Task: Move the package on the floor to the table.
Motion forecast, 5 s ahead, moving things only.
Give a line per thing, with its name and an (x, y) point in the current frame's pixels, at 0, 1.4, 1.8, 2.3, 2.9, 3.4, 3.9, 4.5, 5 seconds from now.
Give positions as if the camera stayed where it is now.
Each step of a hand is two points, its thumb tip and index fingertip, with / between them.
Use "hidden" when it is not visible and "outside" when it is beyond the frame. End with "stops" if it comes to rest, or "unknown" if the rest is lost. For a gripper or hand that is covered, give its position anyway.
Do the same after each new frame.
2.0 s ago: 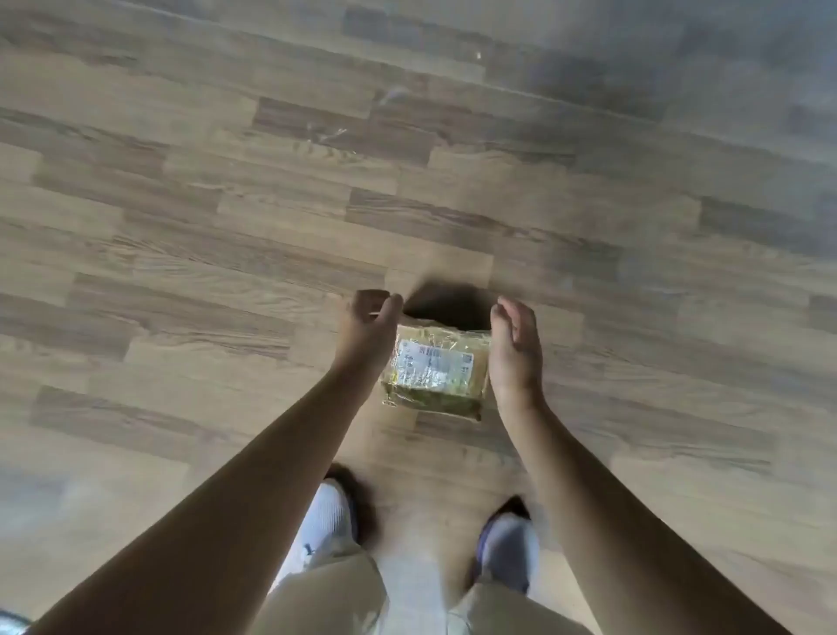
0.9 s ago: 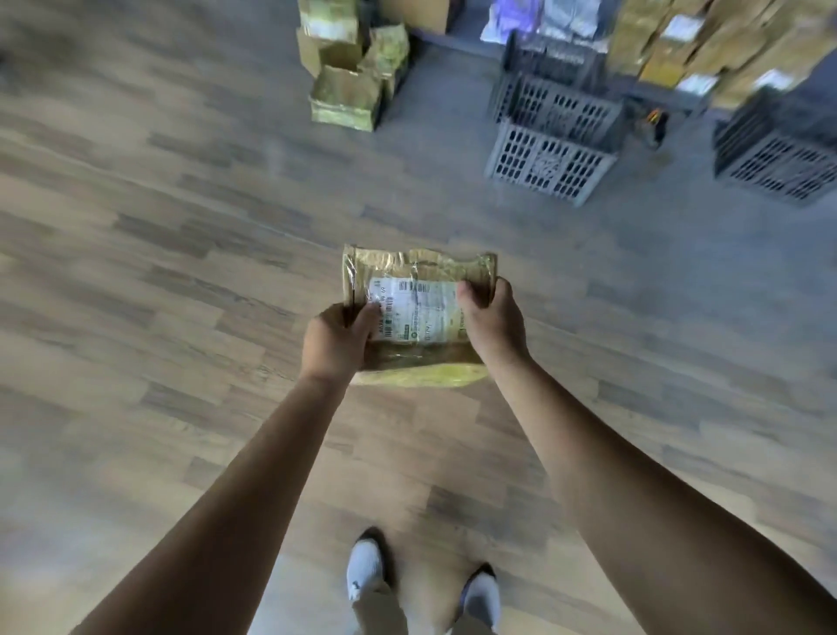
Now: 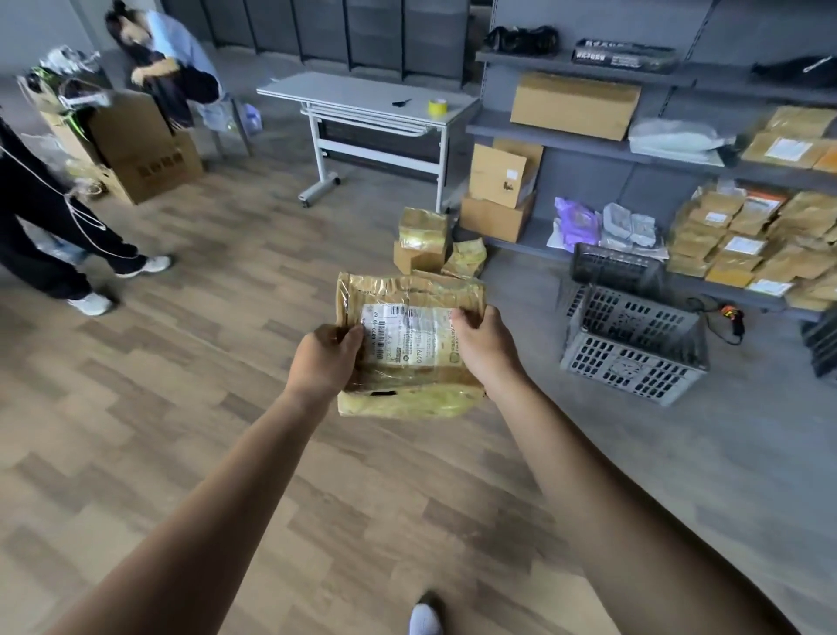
tape-wrapped parcel with white label: (409, 343) (313, 108) (313, 92) (323, 85) (377, 110) (387, 167) (379, 239) stops
left hand: (358, 326)/(359, 348) (290, 98)/(289, 110) (293, 83)/(294, 92) (313, 77)/(314, 84) (372, 98)/(371, 106) (388, 159)/(392, 160) (381, 231)/(383, 234) (395, 231)/(397, 233) (414, 215)/(418, 219)
right hand: (459, 305)/(472, 313) (339, 95)/(349, 105) (336, 81)/(342, 92) (348, 76)/(353, 86) (398, 112)/(406, 122) (404, 171)/(402, 178) (391, 245)/(401, 250) (412, 245)/(418, 249) (426, 239)/(429, 242)

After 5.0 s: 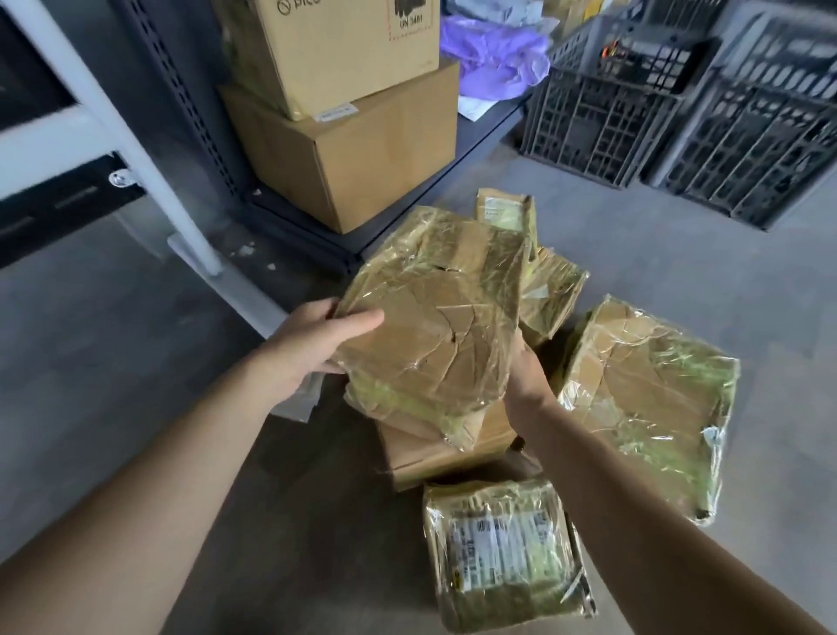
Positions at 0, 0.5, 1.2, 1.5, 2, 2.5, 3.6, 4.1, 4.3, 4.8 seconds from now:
large box wrapped in yellow tape: (432, 321) (423, 304) hidden hidden hidden hidden hidden hidden hidden hidden
left hand: (386, 311)/(377, 313) (356, 301)/(358, 322) unknown
right hand: (493, 325)/(481, 323) (493, 261)/(489, 287) unknown

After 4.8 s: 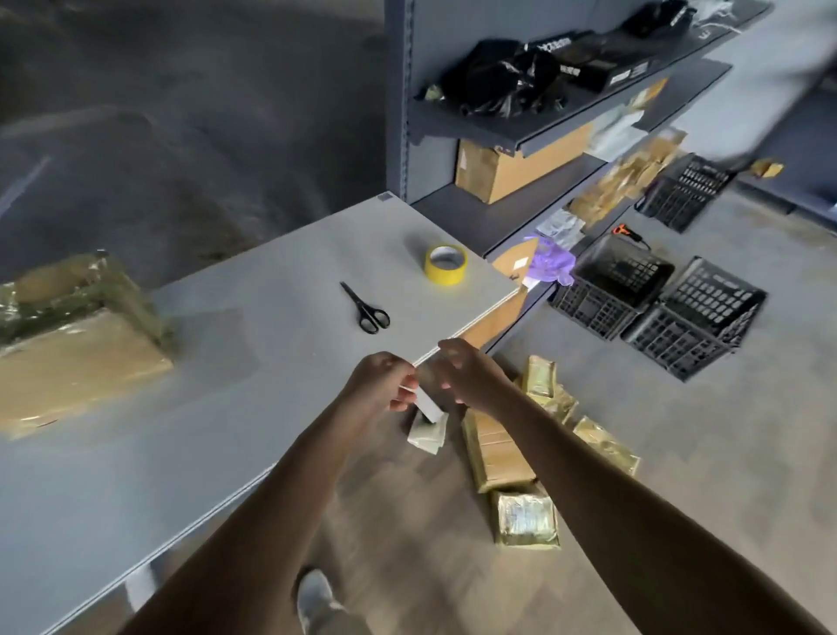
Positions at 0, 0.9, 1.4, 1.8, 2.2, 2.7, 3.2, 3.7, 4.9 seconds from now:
brown cardboard box with taped seam: (497, 452) (497, 452) (497, 452) (504, 437) (539, 399) (597, 352) (645, 301) (577, 258) (229, 261)
left hand: (406, 370)/(412, 376) (538, 419)/(541, 421) (491, 458)/(492, 462) (487, 440)/(487, 440) (511, 412)/(496, 405) (610, 356)/(560, 361) (672, 325)/(592, 314) (609, 295)/(545, 287) (222, 253)/(178, 246)
right hand: (436, 360)/(435, 344) (582, 427)/(578, 423) (531, 461)/(543, 454) (523, 451)/(534, 452) (567, 419)/(574, 426) (648, 388)/(635, 391) (673, 318)/(679, 310) (615, 277)/(636, 245) (234, 238)/(267, 233)

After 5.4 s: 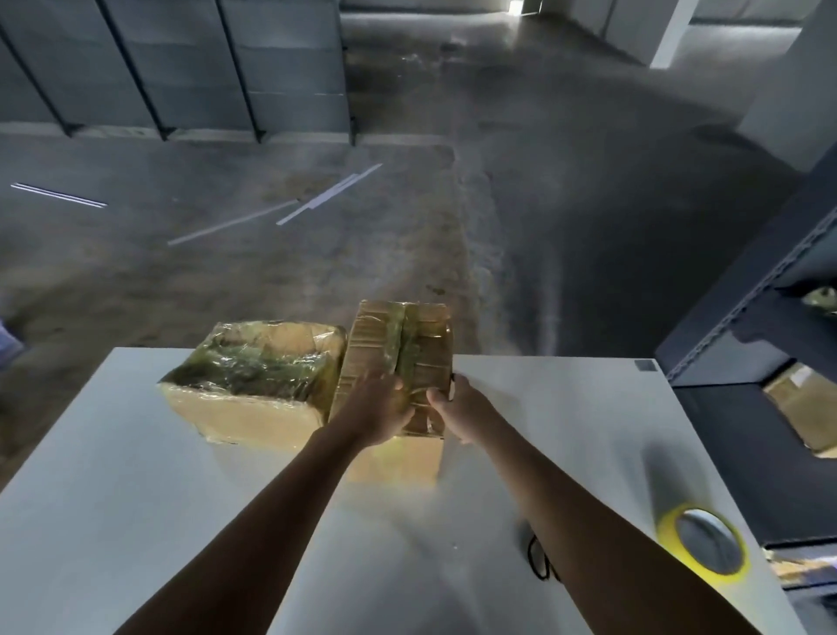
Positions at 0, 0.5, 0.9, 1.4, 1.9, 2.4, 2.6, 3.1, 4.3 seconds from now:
left hand: (412, 406)/(401, 389) (486, 467)/(487, 455) outside outside outside outside outside outside outside
right hand: (428, 385)/(443, 380) (513, 462)/(521, 447) outside outside outside outside outside outside outside

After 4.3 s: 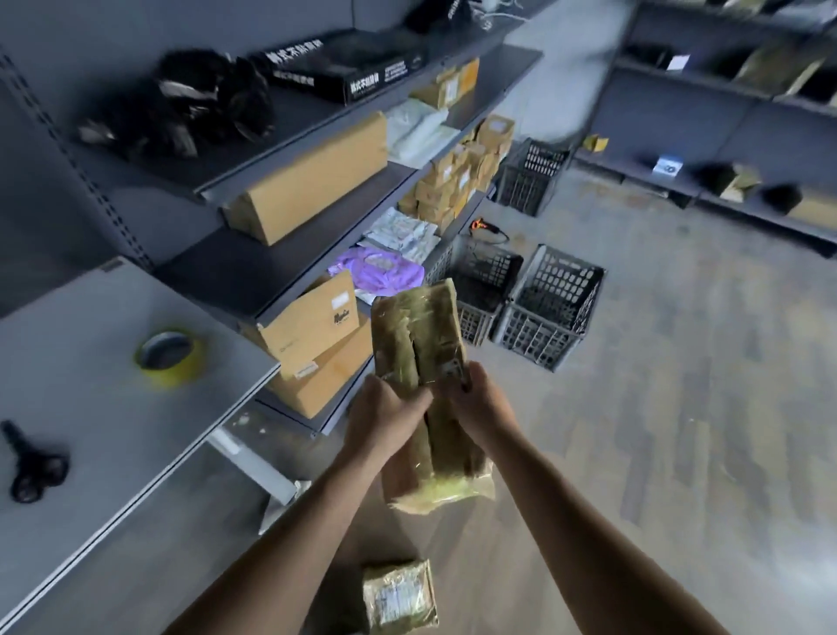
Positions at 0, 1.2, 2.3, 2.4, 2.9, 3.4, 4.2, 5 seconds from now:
flat taped box with barcode sticker: (429, 395) outside outside outside outside stops
small yellow-taped box: (397, 413) (397, 413) (397, 413) (397, 413) (397, 413) (397, 413) (397, 413) (392, 432)
left hand: (431, 388)/(406, 393) outside outside outside outside (170, 425)/(188, 419) (382, 430)/(387, 432) (389, 439)/(386, 442)
right hand: (442, 375)/(451, 373) outside outside outside outside (249, 416)/(244, 426) (430, 434)/(425, 439) (404, 442)/(408, 440)

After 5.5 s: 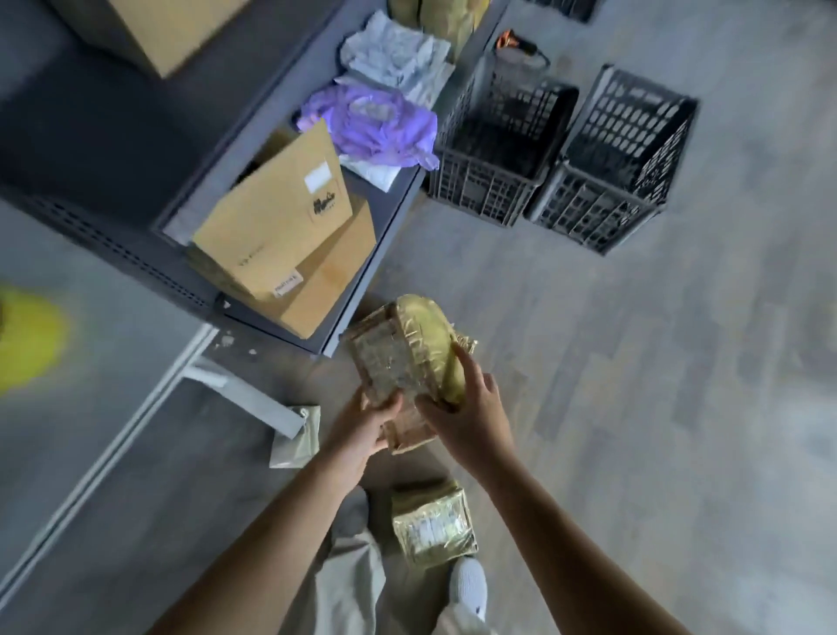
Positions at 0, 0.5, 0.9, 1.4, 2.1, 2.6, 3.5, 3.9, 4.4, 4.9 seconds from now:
small yellow-taped box: (405, 367) (193, 413) outside hidden outside outside outside outside outside hidden
left hand: (409, 395)/(396, 382) (222, 437)/(198, 359) unknown
right hand: (417, 398)/(453, 338) (247, 480)/(265, 385) unknown

